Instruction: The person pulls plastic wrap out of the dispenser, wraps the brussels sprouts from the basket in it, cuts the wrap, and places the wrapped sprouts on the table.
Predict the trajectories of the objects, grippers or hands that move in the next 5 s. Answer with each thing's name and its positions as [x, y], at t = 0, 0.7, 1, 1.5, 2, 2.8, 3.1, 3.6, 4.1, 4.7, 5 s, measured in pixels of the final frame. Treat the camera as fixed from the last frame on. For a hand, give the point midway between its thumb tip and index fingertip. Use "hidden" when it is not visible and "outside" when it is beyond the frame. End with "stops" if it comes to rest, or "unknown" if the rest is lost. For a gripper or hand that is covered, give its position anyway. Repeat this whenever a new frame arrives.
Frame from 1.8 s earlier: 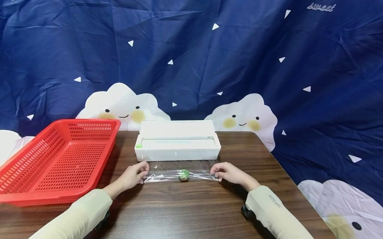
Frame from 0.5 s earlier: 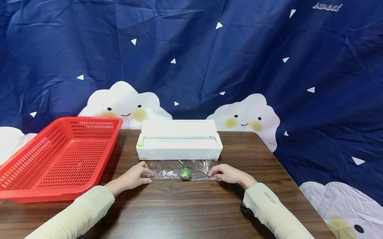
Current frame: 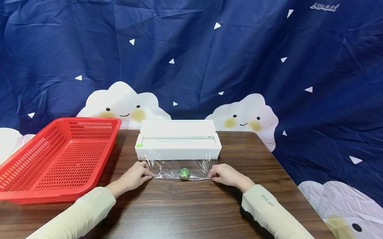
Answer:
green brussels sprout: [184, 174] [184, 173] [184, 171] [184, 169] [184, 168] [184, 169] [184, 168] [185, 166] stops
clear plastic wrap sheet: [177, 173] [177, 172] [177, 170] [177, 168] [177, 168] [177, 167] [177, 167] [177, 165] stops
left hand: [157, 177] [156, 175] [155, 173] [155, 168] [157, 169] [157, 170] [158, 169] [157, 167] stops
right hand: [215, 179] [215, 174] [215, 170] [215, 168] [214, 170] [213, 169] [212, 168] [213, 165] [213, 164] [212, 164] [210, 164]

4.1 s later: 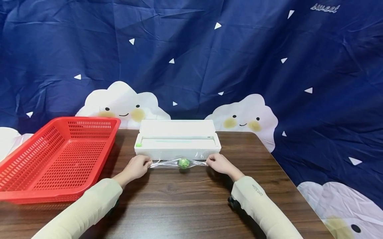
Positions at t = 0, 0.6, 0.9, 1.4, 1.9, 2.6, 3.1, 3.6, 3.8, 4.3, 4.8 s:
left hand: [154, 165] [156, 164] [156, 165] [155, 166] [153, 164] [147, 155] [147, 154] [148, 152] stops
right hand: [213, 164] [211, 165] [209, 165] [211, 164] [212, 165] [202, 154] [192, 147] [180, 143] [173, 142] [162, 142] [154, 140]

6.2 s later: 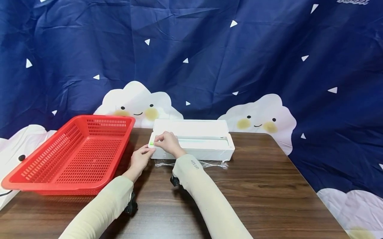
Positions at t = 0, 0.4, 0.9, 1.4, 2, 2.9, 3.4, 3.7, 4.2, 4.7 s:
green sliding cutter tab: [152, 143] [153, 143] [154, 143] [154, 143] [154, 143] [176, 143] [190, 144] [192, 144] [211, 145] [213, 144]
right hand: [158, 144] [161, 143] [161, 143] [161, 144] [161, 144] [182, 144] [196, 144] [198, 144] [217, 145] [220, 145]

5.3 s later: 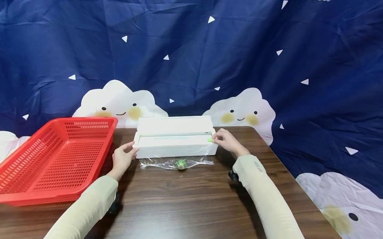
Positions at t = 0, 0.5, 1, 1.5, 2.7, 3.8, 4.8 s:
left hand: [141, 145] [141, 145] [141, 145] [141, 145] [144, 149] [145, 156] [145, 164]
right hand: [217, 140] [221, 140] [221, 140] [221, 140] [215, 145] [218, 154] [217, 164]

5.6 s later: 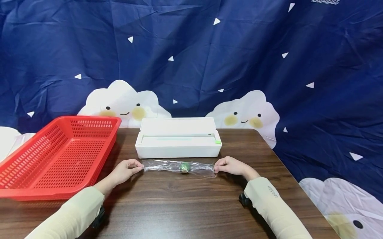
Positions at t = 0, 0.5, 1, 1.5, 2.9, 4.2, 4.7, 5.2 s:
left hand: [147, 169] [145, 166] [146, 158] [154, 154] [183, 159] [184, 166] stops
right hand: [219, 171] [220, 166] [218, 161] [213, 159] [194, 161] [193, 166] [193, 171] [192, 171]

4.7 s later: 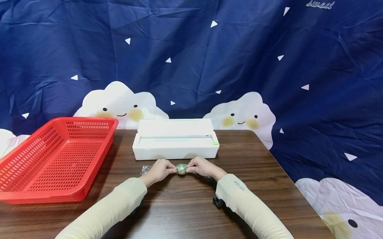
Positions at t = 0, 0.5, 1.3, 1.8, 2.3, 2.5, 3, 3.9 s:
green brussels sprout: [181, 169] [179, 169] [178, 171] [178, 171] [179, 173] [178, 173] [178, 174] [177, 176]
clear plastic wrap sheet: [180, 169] [179, 169] [178, 171] [178, 171] [178, 173] [178, 173] [178, 174] [177, 176]
right hand: [191, 172] [190, 172] [188, 174] [188, 174] [191, 178] stops

